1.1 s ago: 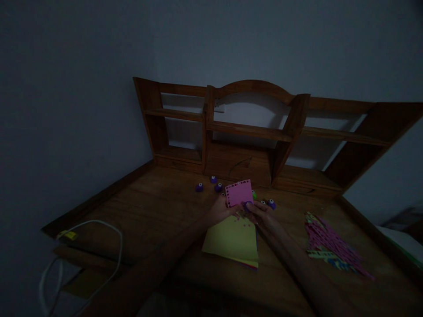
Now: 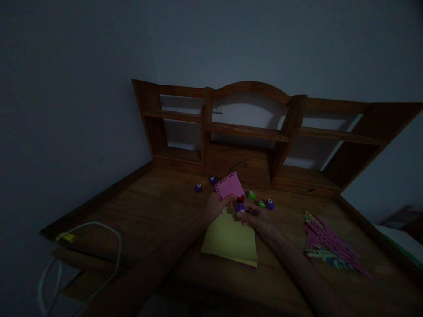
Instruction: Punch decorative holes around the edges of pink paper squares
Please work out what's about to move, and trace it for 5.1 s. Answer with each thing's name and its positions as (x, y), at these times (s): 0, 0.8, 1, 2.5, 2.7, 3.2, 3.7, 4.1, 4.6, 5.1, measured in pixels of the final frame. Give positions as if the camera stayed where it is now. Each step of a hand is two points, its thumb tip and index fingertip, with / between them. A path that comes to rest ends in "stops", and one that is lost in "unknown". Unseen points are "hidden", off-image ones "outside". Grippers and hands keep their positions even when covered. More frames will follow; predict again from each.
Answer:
pink paper square: (229, 187) (231, 190) (233, 191) (235, 195) (235, 195) (239, 191) (233, 187) (229, 185) (231, 183) (226, 184)
purple craft punch: (240, 209) (245, 205) (245, 205) (246, 208) (247, 209) (250, 206) (243, 204) (243, 205) (244, 203) (246, 202)
left hand: (234, 195)/(232, 200) (237, 199)/(236, 192) (238, 199)/(237, 192) (243, 210)/(243, 205) (243, 205)/(243, 203) (246, 206)/(247, 199) (236, 197)/(238, 201) (233, 193)/(231, 203) (233, 194)/(231, 190) (234, 193)/(233, 198)
right hand: (240, 215)/(238, 209) (243, 212)/(243, 201) (243, 212)/(243, 202) (246, 206)/(245, 208) (247, 206)/(247, 207) (250, 203)/(248, 205) (244, 208)/(242, 202) (245, 206)/(241, 203) (247, 206)/(245, 199) (247, 207)/(246, 198)

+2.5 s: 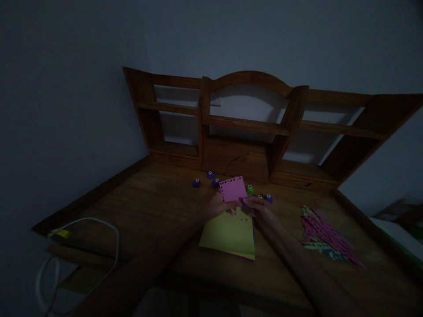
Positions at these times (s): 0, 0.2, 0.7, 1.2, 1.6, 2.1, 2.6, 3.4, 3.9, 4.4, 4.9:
pink paper square: (233, 189) (234, 189) (237, 185) (232, 182) (228, 180) (229, 178) (225, 179) (231, 181) (232, 182) (232, 182) (235, 184)
left hand: (242, 204)/(241, 199) (241, 200)/(242, 198) (244, 200)/(245, 194) (235, 192)/(236, 196) (231, 187)/(229, 198) (232, 189)/(229, 185) (232, 187)/(232, 193) (235, 190)/(234, 193) (234, 191)/(234, 194) (235, 191)/(234, 195) (237, 194)/(235, 207)
right hand: (244, 201)/(243, 203) (246, 200)/(245, 202) (249, 197)/(246, 200) (242, 202)/(240, 197) (244, 200)/(240, 197) (246, 200)/(243, 194) (245, 201)/(245, 193) (245, 199)/(243, 193) (245, 199)/(243, 193) (245, 199)/(243, 193) (244, 199)/(241, 197)

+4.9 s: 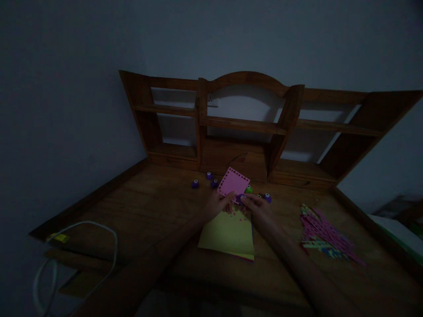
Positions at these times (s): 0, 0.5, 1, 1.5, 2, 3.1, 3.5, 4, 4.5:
right hand: (242, 199)/(240, 197) (242, 201)/(239, 201) (241, 202)/(238, 202) (241, 202)/(238, 202) (241, 203)/(240, 203) (251, 191)/(242, 199) (250, 191)/(241, 200) (247, 193)/(239, 199) (243, 201)/(241, 197)

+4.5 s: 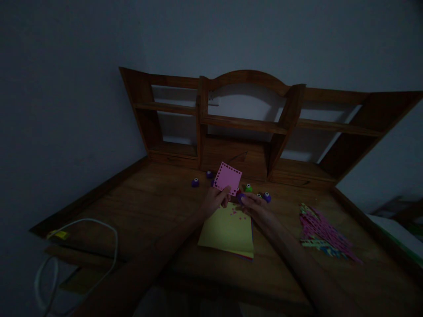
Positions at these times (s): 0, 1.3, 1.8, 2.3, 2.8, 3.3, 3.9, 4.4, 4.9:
pink paper square: (228, 180) (235, 184) (236, 186) (236, 183) (235, 184) (231, 180) stops
purple craft punch: (241, 198) (239, 200) (240, 201) (242, 201) (238, 201) (237, 200) (238, 201) (251, 194) (251, 198)
left hand: (230, 187)/(230, 200) (236, 193)/(232, 204) (238, 195)/(232, 206) (242, 205)/(242, 202) (245, 206)/(245, 200) (231, 186)/(236, 188) stops
right hand: (243, 200)/(241, 196) (241, 202)/(240, 197) (242, 203)/(241, 199) (242, 202)/(239, 197) (239, 203)/(238, 199) (238, 205)/(237, 199) (243, 196)/(236, 196) (253, 192)/(243, 194) (251, 194)/(248, 196)

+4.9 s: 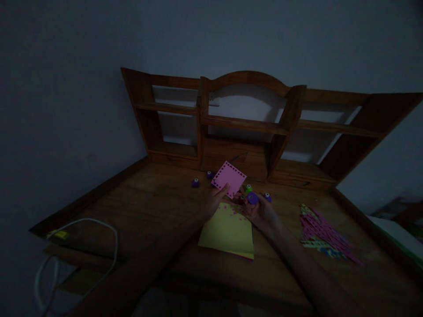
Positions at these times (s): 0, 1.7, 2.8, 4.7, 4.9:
purple craft punch: (252, 199) (250, 200) (249, 200) (245, 199) (245, 207)
right hand: (252, 194)/(248, 196) (250, 194)/(244, 195) (250, 194)/(244, 197) (241, 208)/(241, 192) (246, 214)/(238, 202)

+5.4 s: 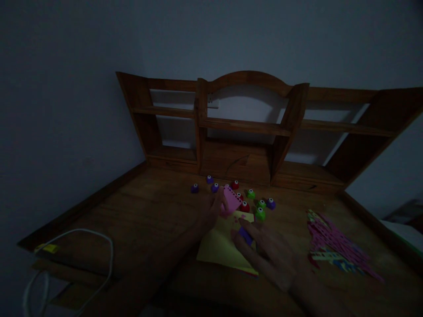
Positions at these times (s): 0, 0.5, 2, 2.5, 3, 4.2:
pink paper square: (229, 201) (229, 203) (227, 209) (226, 208) (226, 200) (218, 187)
purple craft punch: (245, 235) hidden (238, 199) (235, 206) (241, 203) (281, 198)
left hand: (223, 188)/(230, 210) (223, 188)/(231, 210) (241, 205)/(240, 194) (237, 215)/(240, 206) (242, 212)/(242, 200) (214, 184)/(213, 185)

